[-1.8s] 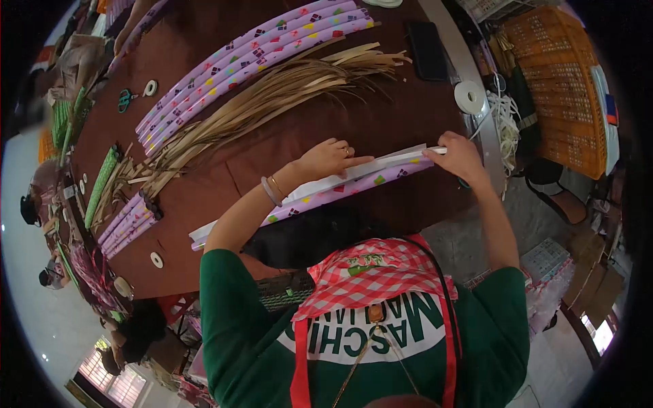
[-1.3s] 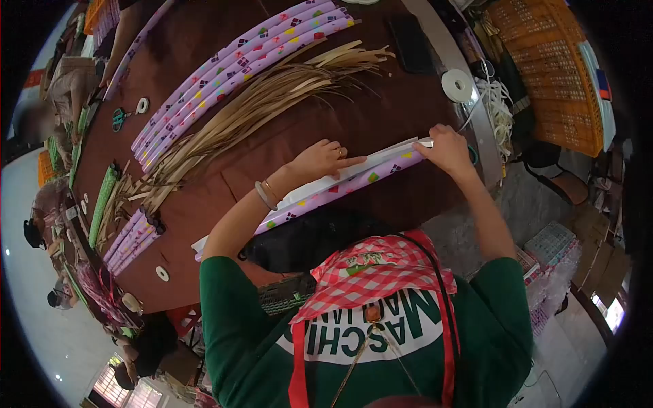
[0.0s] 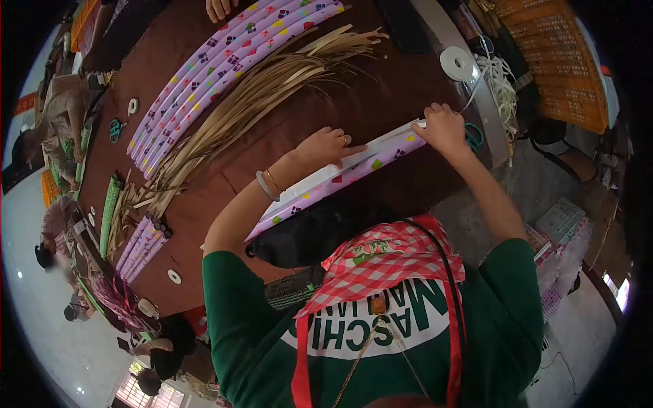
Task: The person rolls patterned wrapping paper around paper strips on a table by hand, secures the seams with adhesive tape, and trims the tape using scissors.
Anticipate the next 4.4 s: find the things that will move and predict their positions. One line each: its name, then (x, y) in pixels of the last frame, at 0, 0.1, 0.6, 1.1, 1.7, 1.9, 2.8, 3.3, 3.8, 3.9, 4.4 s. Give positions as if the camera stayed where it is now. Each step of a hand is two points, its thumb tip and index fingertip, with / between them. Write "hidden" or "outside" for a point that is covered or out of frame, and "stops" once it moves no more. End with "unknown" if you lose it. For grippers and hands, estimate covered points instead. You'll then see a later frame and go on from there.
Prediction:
purple patterned paper roll with white flap: (324, 186) (325, 186) (327, 184) (326, 184) (275, 217) (279, 217) (301, 208) (308, 196) stops
left hand: (340, 169)/(366, 148) (339, 169)/(365, 148) (341, 170)/(364, 148) (349, 157)/(362, 150) (390, 139)/(394, 132) (392, 140)/(394, 132) (389, 139)/(397, 128) (395, 138)/(404, 130) (397, 139)/(408, 130) stops
right hand: (416, 127)/(431, 118) (416, 127)/(431, 118) (416, 126)/(427, 118) (414, 125)/(424, 118) (413, 126)/(424, 116) (412, 123)/(423, 113) (428, 128)/(436, 118) (431, 128)/(432, 119) (442, 120)/(436, 115) (443, 122)/(435, 115) (437, 125)/(433, 114)

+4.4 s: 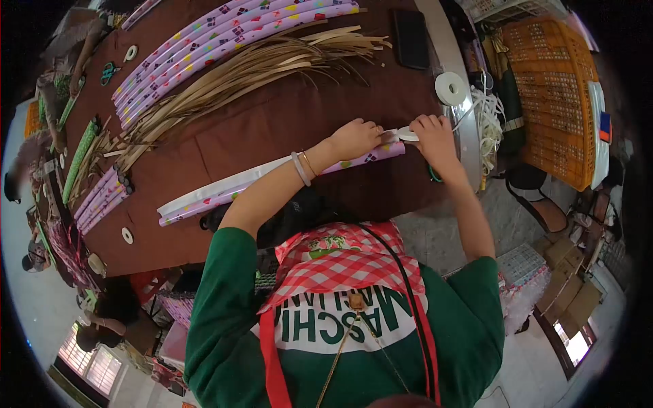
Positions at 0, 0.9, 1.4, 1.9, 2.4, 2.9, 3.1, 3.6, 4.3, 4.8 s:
white tape roll: (409, 135) (407, 130) (407, 126) (414, 126) (417, 119) (419, 120) (419, 119) (419, 120) (423, 93) (402, 104)
teal-handled scissors: (434, 172) (434, 172) (434, 172) (439, 160) (436, 185) (430, 169) (427, 166) (421, 163) (427, 164) (428, 166)
purple patterned paper roll with white flap: (273, 174) (275, 174) (279, 179) (333, 181) stops
left hand: (374, 142)/(387, 136) (377, 140)/(387, 133) (375, 139)/(384, 133) (410, 143)/(407, 124) (409, 138)/(405, 123) (413, 138)/(407, 123) (413, 137)/(407, 122) (412, 138)/(406, 123) (414, 104)/(410, 100) (395, 117)/(398, 95)
right hand: (416, 141)/(414, 128) (413, 134)/(415, 127) (421, 136)/(422, 120) (437, 168)/(448, 159) (433, 192)/(447, 178) (428, 170)/(442, 160) (427, 166)/(439, 158) (419, 163)/(433, 157) (422, 171)/(436, 158) (420, 170)/(437, 162)

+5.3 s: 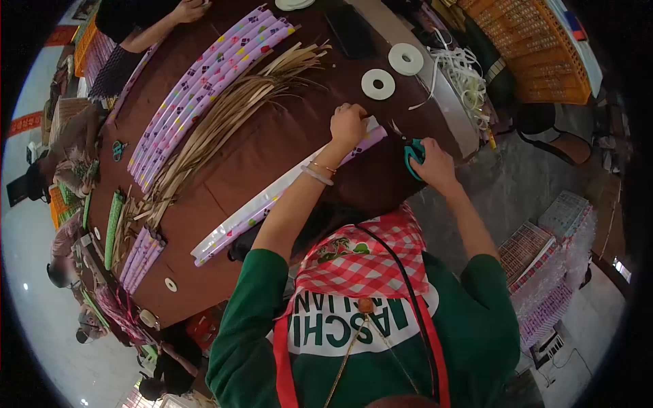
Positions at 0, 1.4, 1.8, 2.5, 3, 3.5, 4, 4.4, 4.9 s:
teal-handled scissors: (411, 150) (404, 141) (405, 138) (402, 136) (432, 115) (431, 118) stops
left hand: (365, 122)/(361, 114) (371, 120)/(369, 121) (370, 119)/(368, 119) (370, 119)/(369, 119) (366, 122)/(364, 114) (264, 179)/(262, 173) (312, 168)/(314, 161) (320, 169)/(315, 157) (324, 169)/(316, 157)
right hand: (412, 157)/(423, 144) (406, 149)/(414, 134) (408, 146)/(413, 130) (408, 145)/(413, 130) (429, 126)/(441, 117) (406, 120)/(411, 116) (325, 139)/(325, 134) (361, 113)/(361, 108) (327, 140)/(328, 132)

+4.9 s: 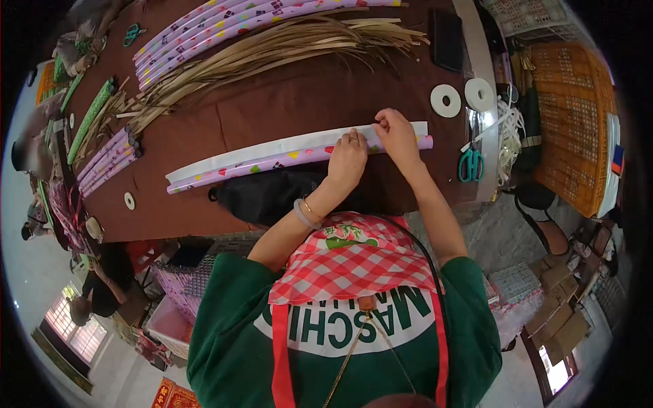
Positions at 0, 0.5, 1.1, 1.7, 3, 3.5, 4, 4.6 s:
teal-handled scissors: (470, 159) (470, 159) (470, 159) (470, 159) (470, 159) (470, 159) (458, 171) (297, 198)
purple patterned paper roll with white flap: (299, 154) (296, 154) (295, 154) (298, 154) (290, 149) (290, 149) (274, 152) (293, 145)
left hand: (358, 149)/(356, 134) (357, 150)/(355, 134) (355, 147)/(355, 134) (348, 149)/(349, 136) (319, 227)/(327, 217) (304, 245)/(303, 239) (242, 175)/(244, 169) (278, 137)/(281, 131)
right hand: (378, 125)/(382, 118) (363, 129)/(369, 121) (368, 131)/(369, 120) (376, 128)/(381, 117) (406, 155)/(402, 147) (426, 149)/(435, 142) (453, 182)/(459, 183) (291, 204)/(318, 197)

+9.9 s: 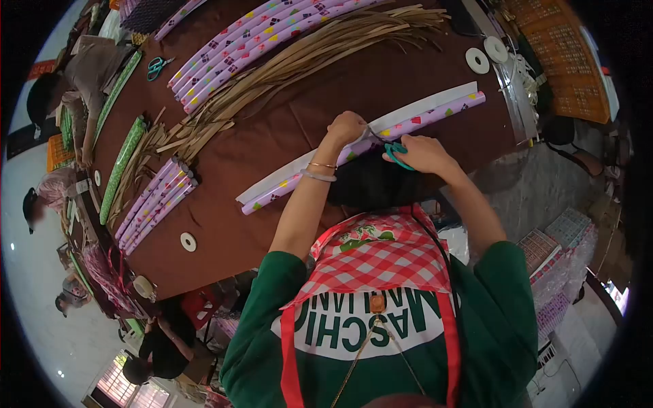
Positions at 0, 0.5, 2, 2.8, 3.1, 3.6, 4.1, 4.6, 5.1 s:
teal-handled scissors: (391, 148) (392, 147) (407, 144) (505, 113) stops
purple patterned paper roll with white flap: (357, 143) (357, 144) (360, 142) (369, 137) (363, 141) (366, 141) (364, 142) (367, 139) (368, 138)
right hand: (389, 154)/(409, 146) (386, 154)/(411, 157) (408, 152)/(424, 157) (488, 106)/(494, 103) (422, 99)/(423, 94) (398, 111)/(399, 110) (452, 86)/(454, 84) (429, 97)/(434, 95) (461, 88)/(465, 85)

